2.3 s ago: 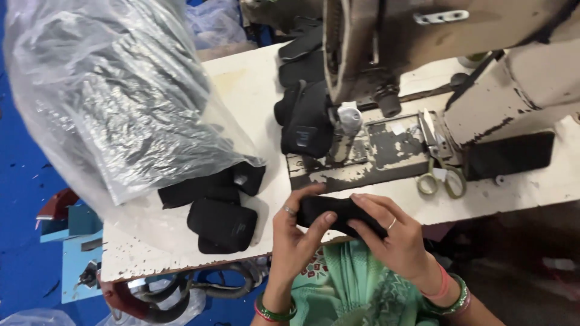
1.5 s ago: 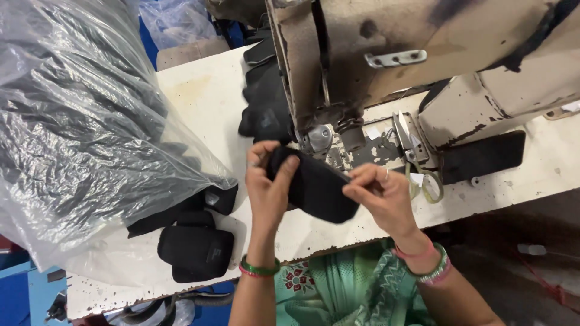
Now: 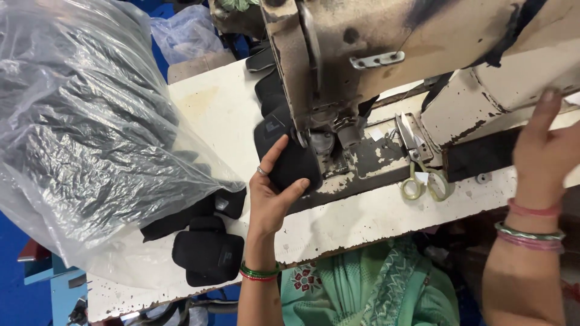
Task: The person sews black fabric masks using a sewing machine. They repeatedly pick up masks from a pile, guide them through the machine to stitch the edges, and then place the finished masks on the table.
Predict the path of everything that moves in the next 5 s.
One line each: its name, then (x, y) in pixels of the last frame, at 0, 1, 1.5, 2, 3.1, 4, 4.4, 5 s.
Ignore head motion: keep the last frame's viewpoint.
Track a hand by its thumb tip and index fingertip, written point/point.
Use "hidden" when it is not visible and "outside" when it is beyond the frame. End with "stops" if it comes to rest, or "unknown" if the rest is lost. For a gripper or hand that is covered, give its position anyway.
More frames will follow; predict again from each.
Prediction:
black padded fabric piece: (287, 156) (272, 138) (280, 165) (278, 159) (300, 168) (288, 140) (289, 132) (289, 132)
black padded fabric piece: (208, 253) (208, 253) (208, 253) (208, 253) (208, 253) (208, 253) (205, 264) (256, 225)
left hand: (308, 182)/(287, 138) (308, 166)/(270, 130) (302, 176)/(294, 158) (266, 168)/(237, 155) (306, 191)/(286, 183) (289, 163)/(266, 149) (206, 252)/(195, 241) (238, 252)/(218, 248)
right hand: (544, 92)/(549, 87) (343, 205)/(342, 193) (316, 175)/(310, 176) (314, 163)/(312, 170) (325, 162)/(338, 150) (541, 115)/(577, 108) (456, 173)/(459, 168) (325, 261)/(318, 251)

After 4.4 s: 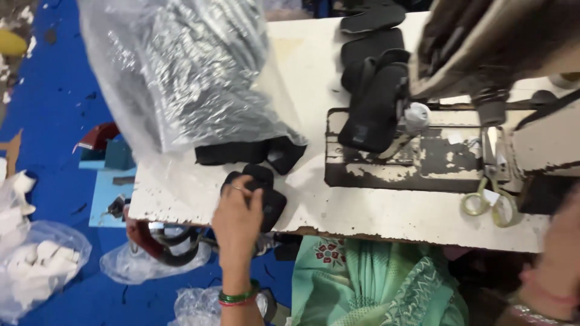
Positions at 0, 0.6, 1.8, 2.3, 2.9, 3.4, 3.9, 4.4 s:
black padded fabric piece: (256, 202) (320, 182) (414, 144) (398, 126) (393, 111) (396, 106) (395, 91) (380, 110)
left hand: (263, 191)/(254, 178) (297, 202)/(280, 191) (400, 116)/(392, 101) (383, 101)/(352, 75) (400, 140)/(393, 105) (402, 139)/(397, 94) (407, 118)/(396, 78) (404, 142)/(383, 102)
right hand: (549, 202)/(555, 198) (378, 240)/(372, 228) (436, 173)/(446, 174) (407, 159)/(426, 158) outside outside (444, 197)/(458, 179) (415, 160)/(414, 149)

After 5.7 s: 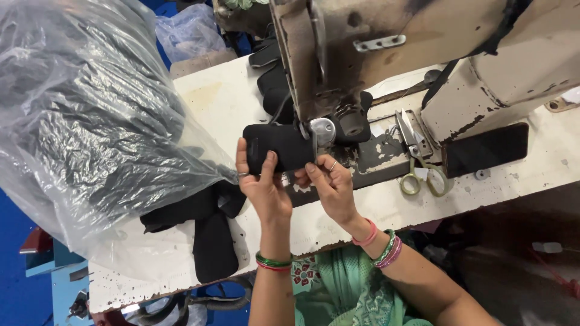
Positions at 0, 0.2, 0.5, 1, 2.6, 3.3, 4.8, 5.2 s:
black padded fabric piece: (278, 148) (274, 149) (275, 153) (295, 171) (275, 142) stops
black padded fabric piece: (214, 246) (214, 246) (214, 246) (214, 246) (212, 219) (216, 292) (321, 155) (302, 144)
black padded fabric piece: hidden hidden hidden hidden hidden (219, 238) (267, 191) (267, 191)
left hand: (271, 154)/(246, 138) (265, 156)/(233, 142) (267, 161)/(237, 148) (295, 191)/(279, 176) (222, 226)/(208, 219) (221, 274)/(218, 249) (306, 135)/(300, 129) (295, 121)/(278, 104)
right hand: (311, 164)/(306, 170) (310, 160)/(307, 169) (310, 150)/(309, 161) (316, 162)/(315, 156) (452, 160)/(451, 147) (263, 269)/(238, 240) (359, 174)/(363, 171) (331, 167)/(344, 162)

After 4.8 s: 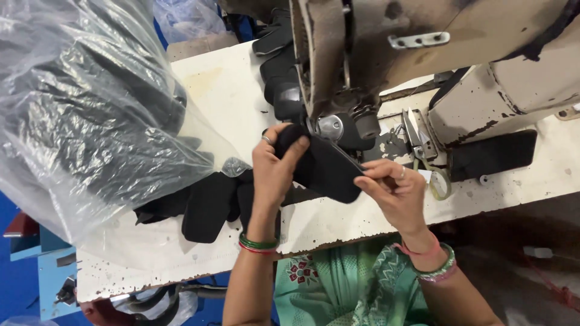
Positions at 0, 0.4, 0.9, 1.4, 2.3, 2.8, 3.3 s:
black padded fabric piece: (321, 166) (300, 155) (288, 147) (290, 146) (283, 130) (284, 150) (279, 145)
left hand: (305, 141)/(299, 134) (295, 126)/(276, 107) (301, 167)/(291, 138) (308, 172)/(292, 131) (306, 146)/(280, 112) (300, 158)/(282, 133) (267, 154)/(232, 140)
right hand: (359, 183)/(364, 180) (330, 176)/(344, 172) (528, 106)/(536, 94) (561, 118)/outside (318, 163)/(323, 154) (314, 162)/(315, 161) (314, 148)/(332, 146)

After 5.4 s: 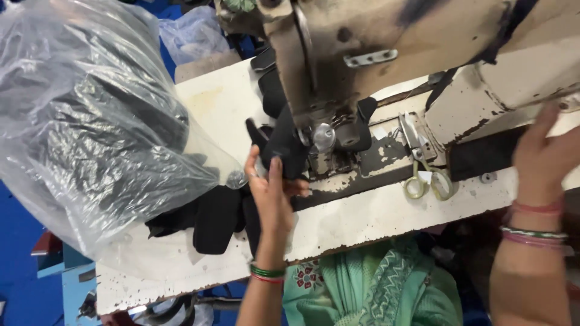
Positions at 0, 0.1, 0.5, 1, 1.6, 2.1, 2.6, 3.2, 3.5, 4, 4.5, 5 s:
black padded fabric piece: (217, 220) (217, 220) (217, 220) (217, 220) (222, 227) (356, 235) (355, 221) (311, 164) (306, 162) (296, 163) (294, 150) (285, 136)
left hand: (288, 167)/(266, 152) (295, 188)/(277, 173) (345, 227)/(340, 214) (339, 234)/(338, 227) (219, 245)/(182, 244) (350, 258)/(333, 241) (348, 200)/(331, 190) (294, 135)/(288, 125) (288, 134)/(267, 115) (307, 174)/(295, 147) (312, 176)/(294, 137) (307, 159)/(287, 122)

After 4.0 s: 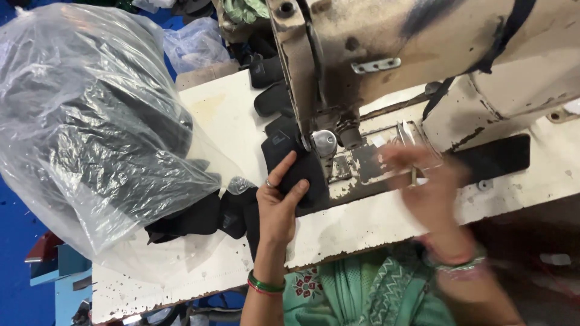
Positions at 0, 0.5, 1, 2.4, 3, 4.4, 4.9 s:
black padded fabric piece: (295, 170) (293, 157) (284, 144) (280, 161) (297, 178) (281, 141) (290, 147)
black padded fabric piece: (254, 231) (254, 231) (254, 231) (254, 231) (254, 231) (254, 231) (268, 232)
left hand: (306, 182)/(294, 154) (311, 184)/(293, 144) (306, 167)/(286, 129) (271, 169)/(236, 158) (293, 197)/(288, 186) (293, 159)/(262, 147) (282, 239)/(246, 221)
right hand: (393, 161)/(395, 151) (551, 107)/outside (380, 205)/(380, 196) (318, 162)/(314, 173) (320, 174)/(317, 167) (543, 108)/(542, 92) (440, 159)/(449, 148)

